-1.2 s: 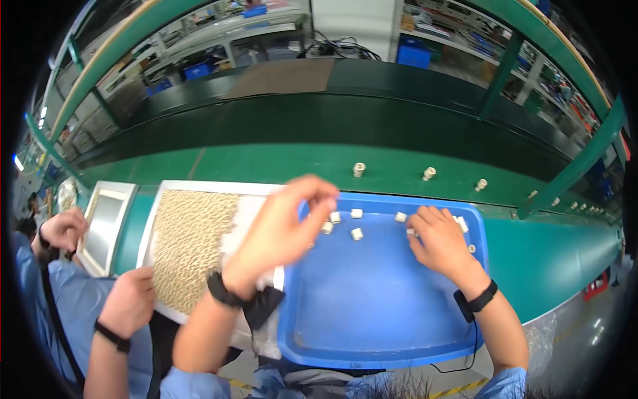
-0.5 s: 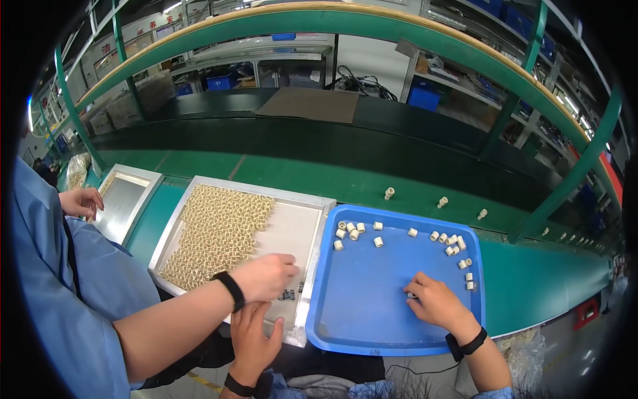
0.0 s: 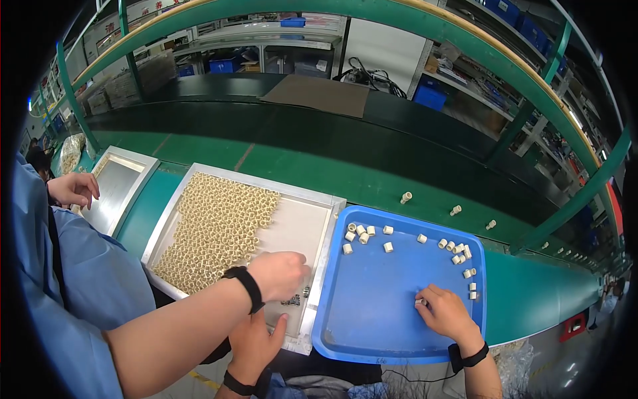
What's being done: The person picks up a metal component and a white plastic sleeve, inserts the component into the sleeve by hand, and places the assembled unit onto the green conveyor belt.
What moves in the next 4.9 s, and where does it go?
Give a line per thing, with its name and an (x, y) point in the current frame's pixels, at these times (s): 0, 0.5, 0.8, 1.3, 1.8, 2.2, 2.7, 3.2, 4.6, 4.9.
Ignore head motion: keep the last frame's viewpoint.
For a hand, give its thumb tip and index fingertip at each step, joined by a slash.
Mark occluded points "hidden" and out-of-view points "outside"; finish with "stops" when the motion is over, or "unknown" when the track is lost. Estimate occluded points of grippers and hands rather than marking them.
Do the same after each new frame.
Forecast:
white plastic sleeve: (420, 301) (421, 301) (424, 302) (406, 343) (404, 349) (404, 336) (405, 196) (385, 183) (418, 198) (418, 198)
small metal component: hidden hidden hidden (389, 338) (392, 351) (397, 275) (396, 201) hidden (416, 204) (416, 204)
left hand: (284, 319)/(262, 292) (280, 293)/(255, 270) (266, 293)/(259, 279) (361, 351)/(366, 339) (368, 366)/(378, 352) (376, 353)/(380, 341) (376, 214)/(374, 207) (367, 200)/(365, 194) (270, 304)/(267, 305) (277, 313)/(275, 312)
right hand: (419, 307)/(420, 302) (418, 308)/(418, 303) (420, 309)/(421, 302) (391, 361)/(391, 339) (398, 365)/(396, 348) (391, 355)/(388, 339) (418, 279)/(414, 261) (422, 251)/(420, 245) (372, 309)/(374, 308) (362, 317)/(365, 316)

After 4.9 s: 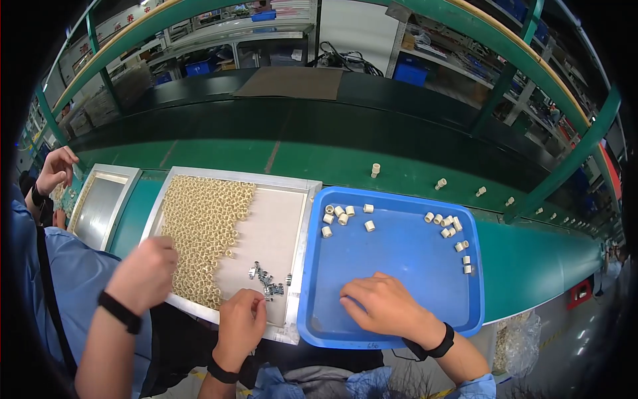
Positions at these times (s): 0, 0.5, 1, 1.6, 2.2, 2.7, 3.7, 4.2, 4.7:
white plastic sleeve: hidden hidden (390, 287) (386, 289) (386, 290) (361, 319) (361, 353) (371, 308) (364, 171)
small metal component: hidden hidden hidden (232, 266) (238, 266) (299, 317) (353, 357) (359, 305) (361, 175)
left hand: (264, 305)/(261, 304) (267, 317)/(261, 311) (265, 312)/(248, 291) (263, 298)/(238, 276) (254, 281)/(244, 271) (294, 322)/(291, 313) (334, 379)/(340, 354) (355, 315)/(363, 299) (360, 181)/(357, 174)
right hand: (348, 302)/(351, 300) (374, 297)/(370, 286) (386, 295)/(385, 282) (387, 297)/(386, 284) (387, 297)/(386, 286) (361, 328)/(359, 311) (357, 366)/(366, 347) (369, 318)/(382, 302) (437, 239)/(434, 228)

